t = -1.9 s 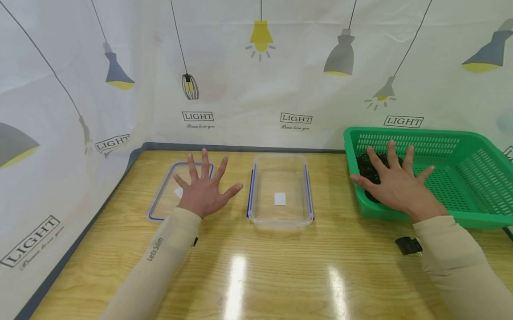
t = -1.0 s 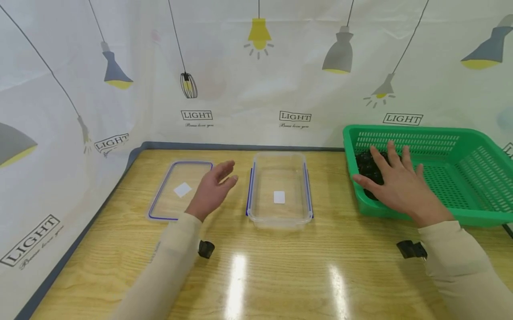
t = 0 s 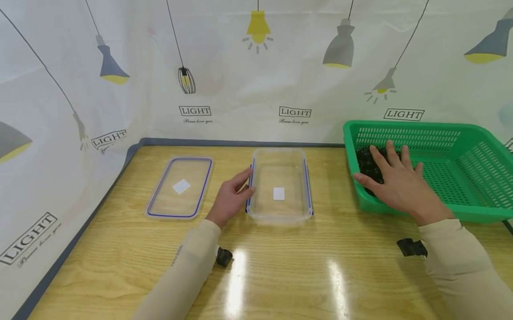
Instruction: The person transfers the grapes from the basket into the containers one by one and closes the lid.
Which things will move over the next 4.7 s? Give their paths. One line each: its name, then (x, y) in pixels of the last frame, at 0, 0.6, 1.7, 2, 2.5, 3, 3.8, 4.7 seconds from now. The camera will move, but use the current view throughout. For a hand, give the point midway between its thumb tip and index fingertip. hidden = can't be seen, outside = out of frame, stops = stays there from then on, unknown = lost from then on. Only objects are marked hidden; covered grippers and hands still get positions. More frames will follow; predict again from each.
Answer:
bunch of dark grapes: (370, 169) (370, 169) (373, 175) (373, 175) (373, 175) (376, 173) (387, 155) (283, 151)
right hand: (361, 161) (366, 169) (372, 177) (372, 178) (375, 177) (378, 177) (391, 148) (291, 145)

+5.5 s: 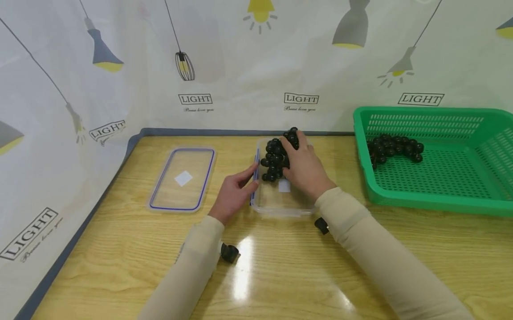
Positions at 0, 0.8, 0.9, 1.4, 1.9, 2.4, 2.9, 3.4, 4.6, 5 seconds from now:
bunch of dark grapes: (279, 156) (282, 156) (283, 157) (283, 159) (282, 160) (284, 160) (283, 160) (291, 161) stops
bunch of dark grapes: (393, 147) (393, 147) (393, 147) (393, 147) (393, 147) (393, 147) (393, 147) (393, 147) (379, 150) (381, 155)
right hand: (283, 153) (278, 158) (278, 159) (278, 159) (277, 160) (278, 160) (279, 159) (306, 132) (371, 153) (375, 156)

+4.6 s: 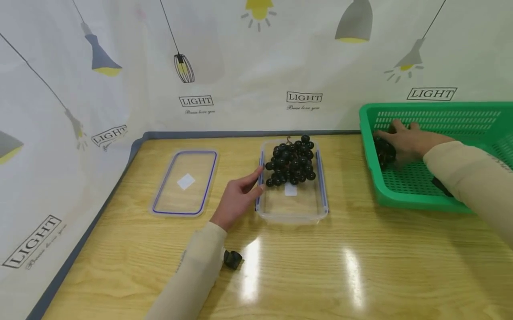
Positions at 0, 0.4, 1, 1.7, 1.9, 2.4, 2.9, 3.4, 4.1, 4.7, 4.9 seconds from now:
bunch of dark grapes: (387, 149) (389, 154) (354, 153) (290, 151) (273, 167) (275, 191) (275, 196) (279, 200) (283, 195) (278, 196) (280, 198)

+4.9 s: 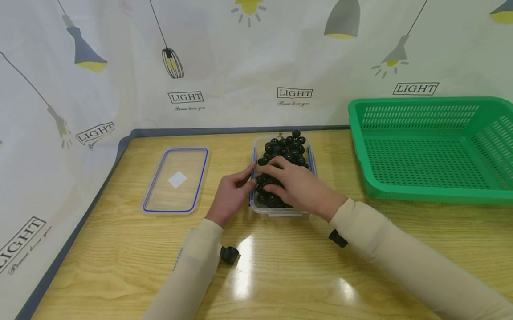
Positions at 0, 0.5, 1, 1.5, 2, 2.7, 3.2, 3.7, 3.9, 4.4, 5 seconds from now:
clear plastic lid with blue seal: (177, 180) (177, 180) (177, 180) (177, 180) (177, 180) (177, 181) (187, 160) (238, 126) (264, 122) (287, 126) (289, 106)
bunch of dark grapes: (273, 193) (276, 193) (272, 193) (283, 189) stops
left hand: (257, 169) (257, 170) (255, 169) (186, 155) unknown
right hand: (262, 179) (270, 175) (266, 177) (213, 164) (206, 172) (201, 171) (214, 152) (272, 120) (293, 117) (319, 115) (337, 101)

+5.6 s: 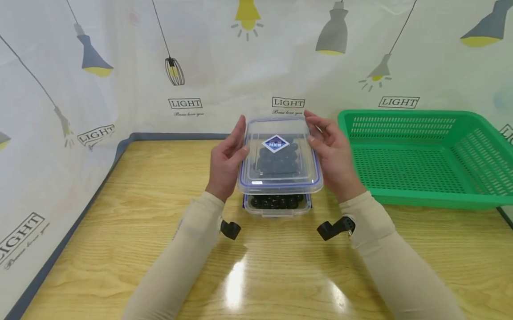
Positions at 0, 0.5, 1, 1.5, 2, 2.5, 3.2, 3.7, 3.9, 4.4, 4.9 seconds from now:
clear plastic lid with blue seal: (278, 151) (275, 164) (277, 167) stops
left hand: (247, 134) (249, 149) (253, 153) stops
right hand: (305, 131) (299, 145) (297, 149) (296, 149) (298, 152) (298, 153) (299, 151) (302, 152) (308, 157) (301, 157) (299, 155)

